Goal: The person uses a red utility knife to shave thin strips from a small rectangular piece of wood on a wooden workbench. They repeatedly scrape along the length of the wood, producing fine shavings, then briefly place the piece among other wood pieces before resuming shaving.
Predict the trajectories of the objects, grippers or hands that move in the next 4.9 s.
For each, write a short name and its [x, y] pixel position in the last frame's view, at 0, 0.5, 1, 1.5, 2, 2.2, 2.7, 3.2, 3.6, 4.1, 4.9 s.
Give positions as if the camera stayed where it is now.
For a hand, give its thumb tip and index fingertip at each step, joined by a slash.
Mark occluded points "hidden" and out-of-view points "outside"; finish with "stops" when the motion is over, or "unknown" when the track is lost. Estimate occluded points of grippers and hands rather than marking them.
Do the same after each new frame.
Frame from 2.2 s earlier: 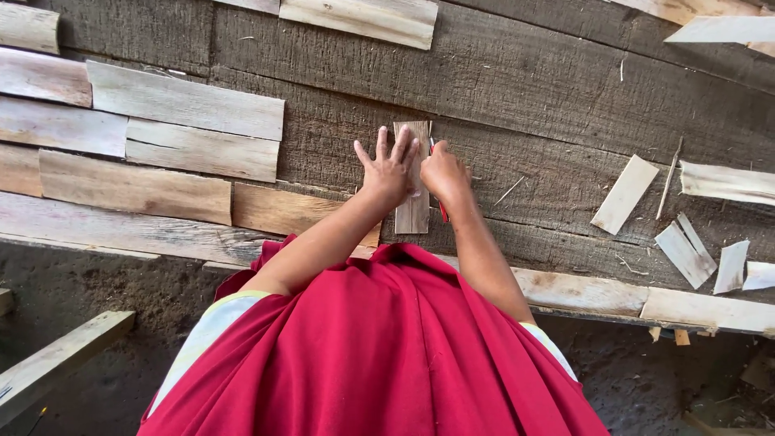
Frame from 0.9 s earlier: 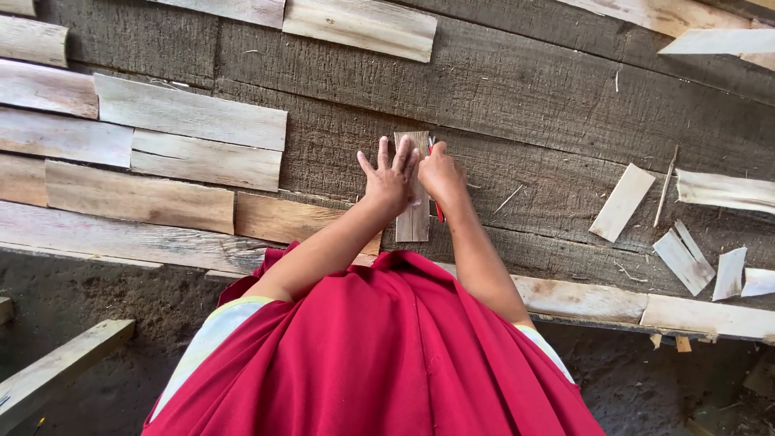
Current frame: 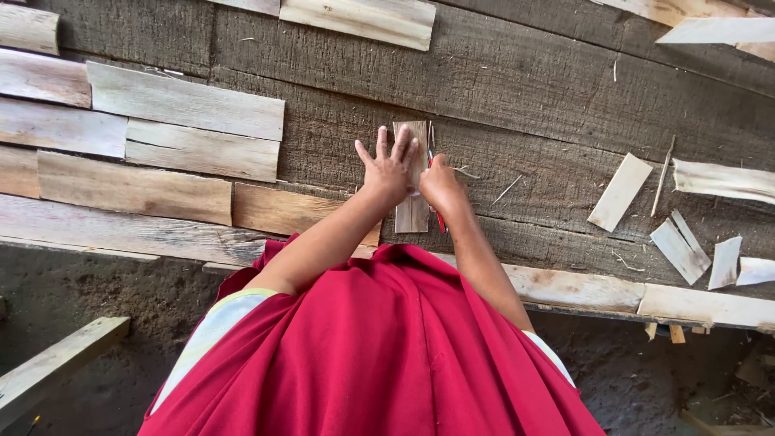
red utility knife: [435, 187] [436, 205] [435, 201] [438, 209] [437, 223] [440, 235] [437, 187] [432, 182] [433, 196] [435, 216] [435, 230]
left hand: [414, 194]/[414, 144] [415, 195]/[415, 146] [415, 207]/[417, 160] stops
right hand: [427, 176]/[432, 174] [425, 196]/[432, 194] [425, 185]/[434, 179] [429, 195]/[433, 192] [432, 215]/[438, 214] [435, 230]/[439, 227] [430, 175]/[442, 164] [424, 170]/[429, 169] [422, 184]/[428, 181] [426, 199]/[432, 199] [431, 226]/[435, 222]

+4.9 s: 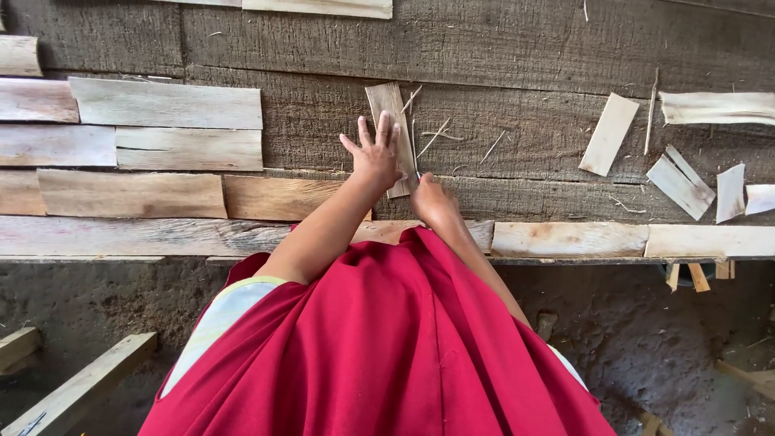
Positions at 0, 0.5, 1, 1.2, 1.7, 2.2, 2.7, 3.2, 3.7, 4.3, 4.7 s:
red utility knife: [426, 196] [428, 199] [434, 211] [433, 200] [450, 173] [420, 140] [417, 132] [416, 134] [417, 141] [420, 158] [426, 152]
right hand: [421, 192]/[425, 189] [424, 198]/[432, 189] [429, 205]/[435, 205] [424, 191]/[431, 192] [441, 164]/[452, 160] [406, 127]/[412, 128] [404, 116]/[412, 117] [404, 121]/[410, 120] [403, 128]/[408, 129] [410, 143]/[415, 141] [417, 134]/[421, 135]

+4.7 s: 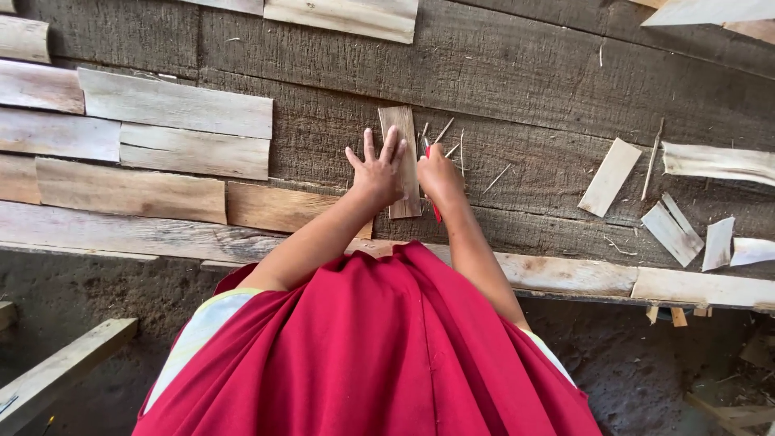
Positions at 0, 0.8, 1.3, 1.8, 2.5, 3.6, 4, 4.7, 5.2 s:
red utility knife: [431, 179] [423, 180] [428, 181] [431, 185] [426, 162] [427, 171] [427, 173] [427, 184] [427, 196]
left hand: [406, 199]/[402, 144] [405, 198]/[401, 146] [405, 199]/[402, 144] [405, 200]/[403, 145] [395, 184]/[402, 144] [391, 187]/[404, 147] [391, 185]/[404, 148] [389, 183]/[404, 146] [401, 187]/[404, 146]
right hand: [424, 161]/[428, 161] [414, 169]/[420, 164] [420, 166]/[424, 165] [422, 168]/[425, 169] [417, 144]/[422, 145] [417, 159]/[421, 155] [416, 160]/[422, 157] [415, 170]/[422, 168] [417, 189]/[427, 186]

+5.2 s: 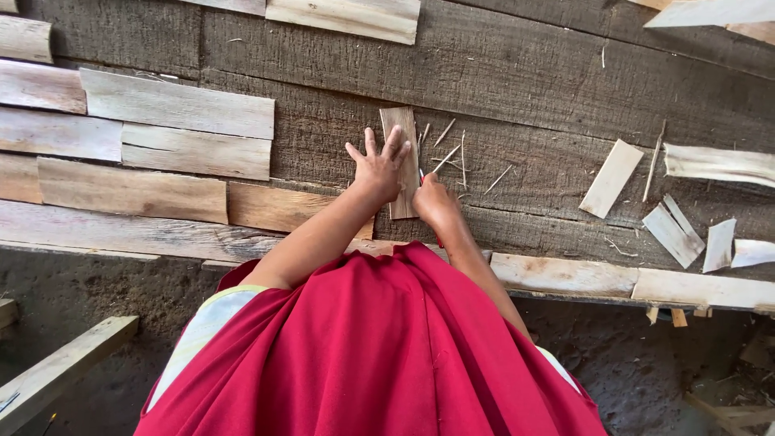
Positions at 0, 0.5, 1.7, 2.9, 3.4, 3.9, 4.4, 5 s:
red utility knife: [427, 197] [426, 181] [421, 154] [441, 183] [443, 190] [447, 178] [433, 187] [432, 196]
left hand: [402, 188]/[405, 147] [403, 188]/[401, 143] [401, 190]/[402, 142] [404, 192]/[404, 143] [399, 193]/[405, 150] [396, 199]/[404, 156] [393, 190]/[406, 157] [397, 211]/[409, 161]
right hand: [417, 190]/[428, 187] [414, 168]/[425, 165] [412, 135]/[419, 133] [431, 172]/[436, 166] [427, 175]/[435, 178] [430, 173]/[444, 171] [423, 184]/[425, 176] [418, 183]/[426, 183]

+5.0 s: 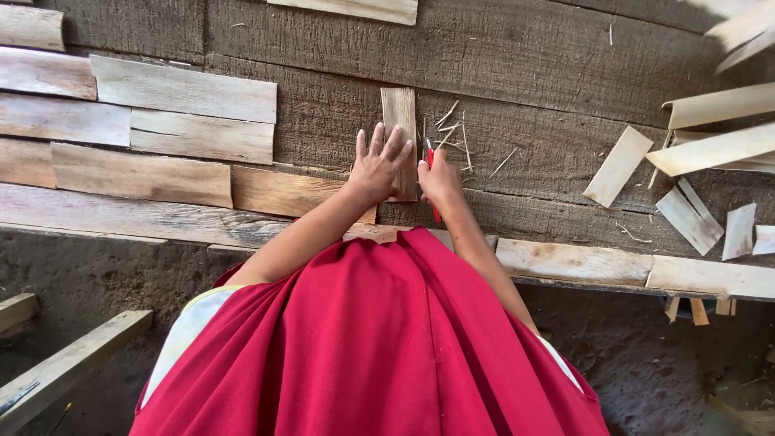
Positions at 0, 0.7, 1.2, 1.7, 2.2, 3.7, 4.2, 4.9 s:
red utility knife: [432, 179] [421, 179] [424, 181] [422, 192] [420, 201] [419, 205] [419, 213] [421, 183]
left hand: [397, 196]/[409, 145] [395, 195]/[408, 145] [393, 195]/[407, 144] [393, 194]/[406, 144] [390, 195]/[404, 146] [388, 189]/[403, 146] [389, 190]/[403, 146] [393, 188]/[403, 163]
right hand: [418, 166]/[426, 167] [410, 167]/[419, 166] [411, 172]/[422, 168] [411, 183]/[422, 176] [406, 195]/[417, 192] [406, 197]/[418, 195] [401, 210]/[417, 211] [412, 169]/[421, 167]

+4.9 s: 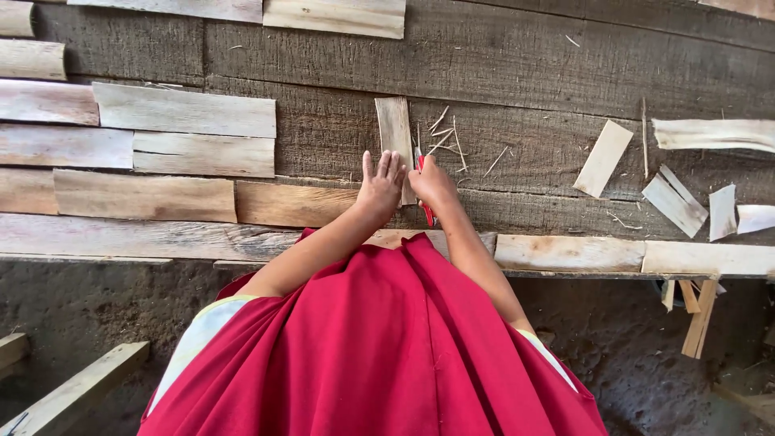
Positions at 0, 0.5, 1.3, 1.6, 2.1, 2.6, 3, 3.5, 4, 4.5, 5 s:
red utility knife: [424, 187] [424, 195] [425, 215] [423, 213] [427, 228] [428, 209] [429, 209] [427, 209] [425, 216] [425, 225] [442, 214]
left hand: [396, 194]/[403, 170] [396, 194]/[404, 170] [393, 190]/[403, 169] [391, 192]/[403, 170] [393, 191]/[404, 170] [396, 185]/[405, 169] [394, 196]/[405, 167] [395, 191]/[405, 170] [392, 189]/[404, 170] [393, 196]/[403, 171] [380, 174]/[387, 153]
right hand: [414, 174]/[422, 171] [410, 187]/[420, 182] [407, 209]/[420, 207] [408, 208]/[422, 208] [416, 227]/[425, 225] [418, 200]/[425, 199] [418, 201]/[425, 198] [413, 196]/[421, 193] [414, 209]/[424, 205] [417, 223]/[424, 220] [435, 210]/[441, 207]

